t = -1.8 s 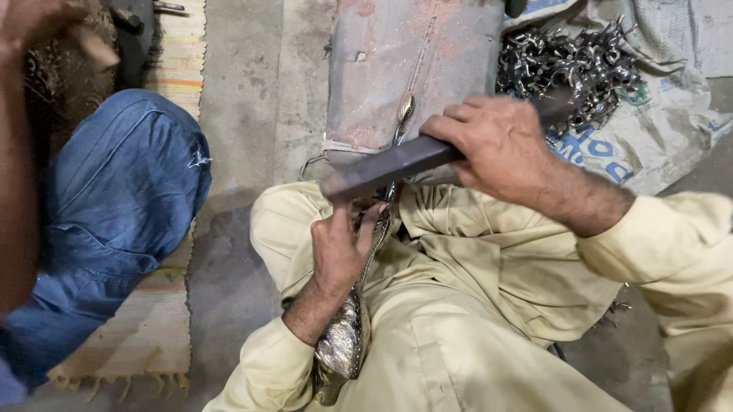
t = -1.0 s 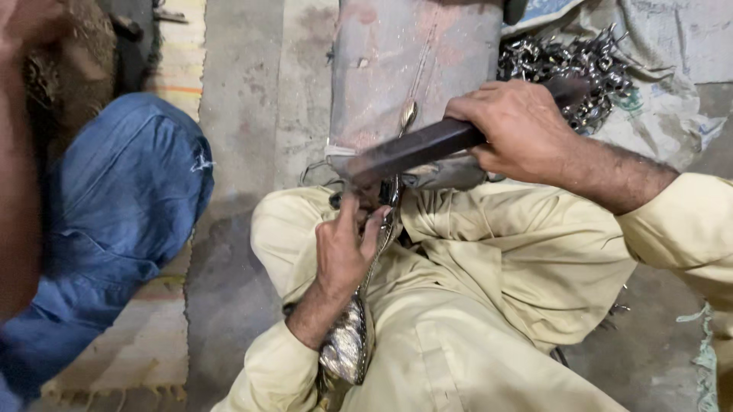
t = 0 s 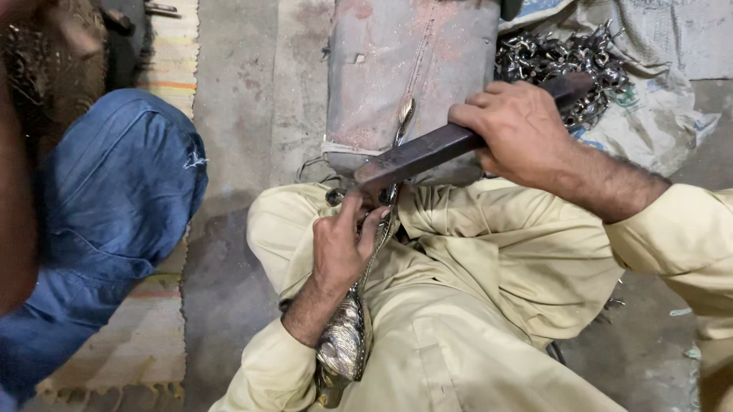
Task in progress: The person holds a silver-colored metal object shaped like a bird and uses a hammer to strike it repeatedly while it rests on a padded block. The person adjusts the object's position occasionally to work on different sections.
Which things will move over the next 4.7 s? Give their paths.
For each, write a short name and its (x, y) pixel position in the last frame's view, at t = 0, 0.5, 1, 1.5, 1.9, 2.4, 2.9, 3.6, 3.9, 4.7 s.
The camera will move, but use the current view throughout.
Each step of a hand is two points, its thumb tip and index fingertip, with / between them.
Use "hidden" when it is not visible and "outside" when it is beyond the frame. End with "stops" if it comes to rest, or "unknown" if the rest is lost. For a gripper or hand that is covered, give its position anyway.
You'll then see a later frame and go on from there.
dark wooden striking stick: (472, 133) (476, 135) (466, 143) (458, 131) (461, 146) (459, 151) (479, 149) (471, 155) (460, 158) (474, 161)
small metal chisel: (368, 203) (370, 207) (376, 208) (373, 203) (376, 208) (374, 215) (372, 218) (369, 222) (367, 224) hidden
left hand: (378, 211)/(367, 193) (380, 212)/(368, 190) (382, 215)/(369, 191) (380, 217)/(371, 191) (377, 221)/(371, 196) (376, 222)/(365, 206) (377, 225)/(369, 208) (373, 229)/(370, 205) (373, 230)/(367, 213) (373, 235)/(369, 212)
right hand: (480, 147)/(467, 128) (483, 147)/(468, 126) (480, 153)/(467, 132) (476, 157)/(468, 138) (483, 160)/(470, 142) (475, 163)/(459, 142) (477, 158)/(466, 141) (477, 166)/(466, 143) stops

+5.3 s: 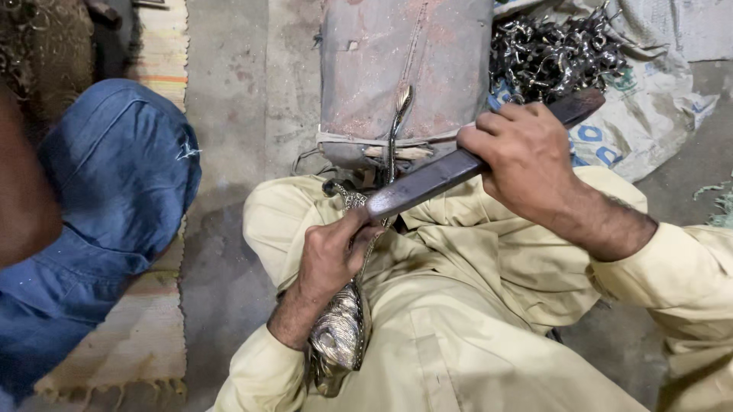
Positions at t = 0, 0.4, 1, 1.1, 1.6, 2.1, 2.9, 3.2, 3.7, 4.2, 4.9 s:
dark wooden striking stick: (483, 154) (455, 157) (460, 157) (476, 152) (479, 161) (478, 173) (468, 156) (473, 154) (456, 156) (453, 158) (466, 159)
right hand: (487, 163)/(473, 144) (477, 166)/(458, 141) (481, 163)/(466, 143) (479, 163)/(465, 138) (483, 167)/(469, 147) (489, 185)/(465, 159) (467, 170)/(451, 144) (475, 175)/(454, 142) (472, 166)/(453, 141) (468, 172)/(456, 145) (474, 172)/(455, 146)

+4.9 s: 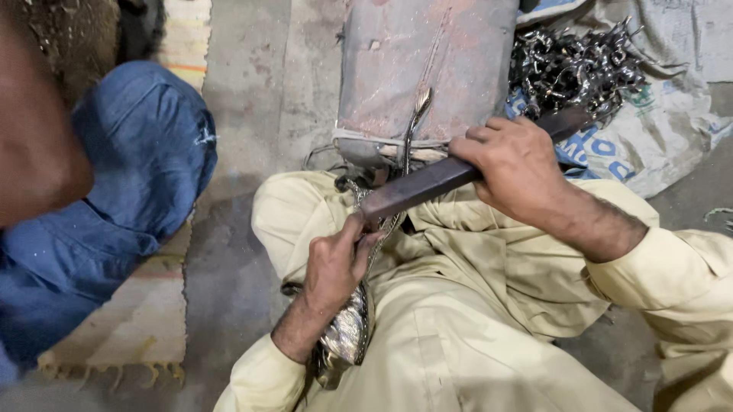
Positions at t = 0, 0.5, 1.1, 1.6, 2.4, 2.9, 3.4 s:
dark wooden striking stick: (472, 165) (476, 164) (468, 157) (476, 171) (533, 184) (522, 187) (513, 181)
engraved silver animal figurine: (357, 288) (362, 289) (356, 290) (359, 292) (364, 242) stops
small metal chisel: hidden hidden (372, 224) (388, 248) (418, 292) (424, 285) (346, 237)
left hand: (375, 237)/(368, 220) (375, 237)/(369, 214) (378, 241)/(372, 215) (379, 243)/(373, 219) (411, 304)/(417, 282) (402, 303)/(419, 280) (365, 253)/(351, 232)
right hand: (479, 177)/(461, 152) (483, 175)/(468, 151) (464, 178)/(463, 151) (481, 180)/(464, 156) (509, 177)/(514, 180) (500, 185)/(504, 185) (491, 181)/(494, 180)

